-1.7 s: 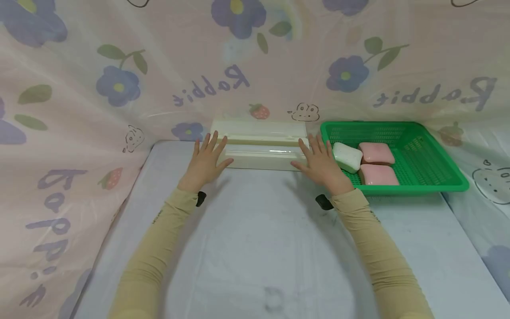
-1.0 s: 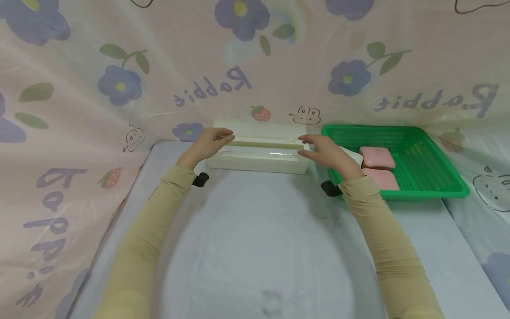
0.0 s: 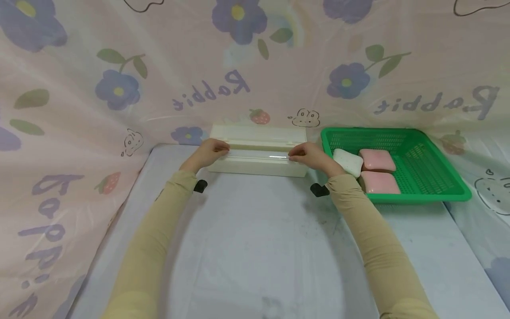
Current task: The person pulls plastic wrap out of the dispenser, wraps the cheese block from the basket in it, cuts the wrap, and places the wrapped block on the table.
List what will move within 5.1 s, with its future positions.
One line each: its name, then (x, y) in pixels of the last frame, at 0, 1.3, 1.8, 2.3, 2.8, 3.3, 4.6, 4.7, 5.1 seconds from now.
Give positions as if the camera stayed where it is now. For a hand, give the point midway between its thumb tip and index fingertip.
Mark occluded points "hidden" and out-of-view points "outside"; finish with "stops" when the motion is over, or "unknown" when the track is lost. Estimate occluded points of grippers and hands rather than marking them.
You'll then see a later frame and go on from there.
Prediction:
clear plastic wrap sheet: (259, 157) (258, 157) (259, 155) (257, 155) (258, 154) (258, 150) (258, 142) stops
left hand: (230, 149) (228, 154) (230, 152) (228, 149) (229, 148) (226, 144) (216, 129) (215, 127) (212, 122)
right hand: (292, 157) (292, 157) (293, 153) (292, 154) (294, 150) (296, 144) (307, 124) (307, 124) (311, 122)

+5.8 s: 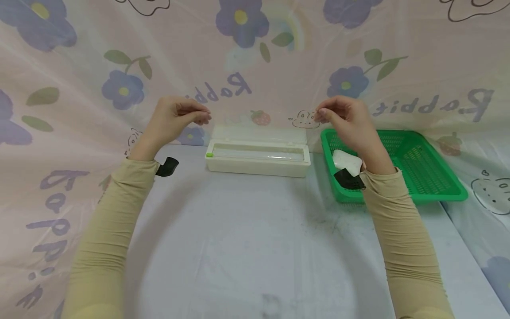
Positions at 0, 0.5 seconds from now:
left hand: (208, 114) (208, 103)

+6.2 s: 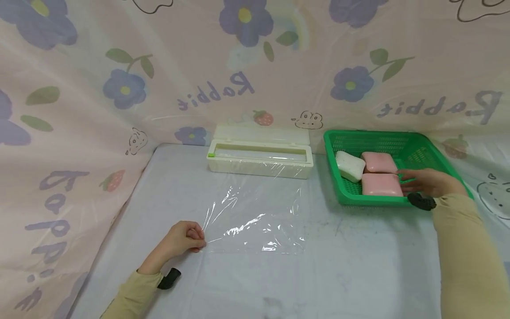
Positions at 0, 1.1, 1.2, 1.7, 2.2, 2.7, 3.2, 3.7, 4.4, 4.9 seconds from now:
pink cheese block: (382, 186) (379, 149) (371, 147) (315, 165) (279, 192) (262, 208) (259, 212) stops

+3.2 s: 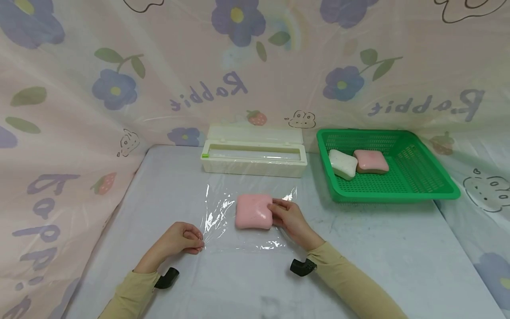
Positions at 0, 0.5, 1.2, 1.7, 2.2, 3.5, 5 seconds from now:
left hand: (204, 245) (204, 245) (204, 244) (204, 242) (204, 241) (206, 247) (204, 212)
right hand: (271, 204) (270, 205) (271, 207) (286, 205) (302, 236) (299, 247) (296, 218)

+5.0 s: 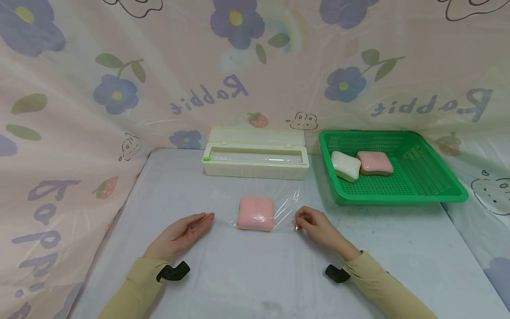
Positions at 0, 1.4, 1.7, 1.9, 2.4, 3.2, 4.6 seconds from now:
clear plastic wrap sheet: (256, 202) (256, 200) (256, 200) (256, 200) (256, 200) (256, 200) (256, 185)
pink cheese block: (256, 214) (256, 214) (256, 215) (256, 214) (256, 215) (256, 213) (256, 189)
left hand: (205, 215) (227, 209) (241, 205) (248, 212) (250, 226) (247, 225) (245, 185)
right hand: (298, 221) (289, 214) (277, 216) (269, 220) (266, 227) (265, 222) (272, 183)

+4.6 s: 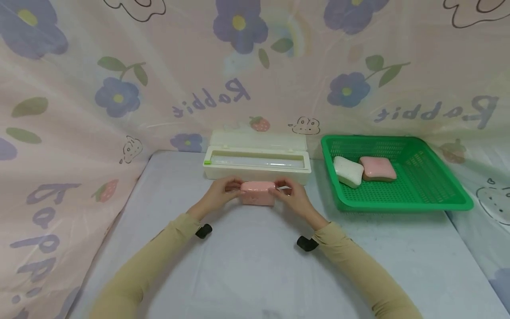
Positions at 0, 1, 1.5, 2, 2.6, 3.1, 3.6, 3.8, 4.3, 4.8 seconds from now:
left hand: (246, 189) (238, 179) (216, 184) (224, 188) (221, 190) (215, 192) (203, 182) (202, 172) (211, 163) (213, 162)
right hand: (273, 188) (287, 182) (297, 186) (291, 188) (293, 189) (297, 192) (291, 198) (277, 183) (243, 154) (227, 151)

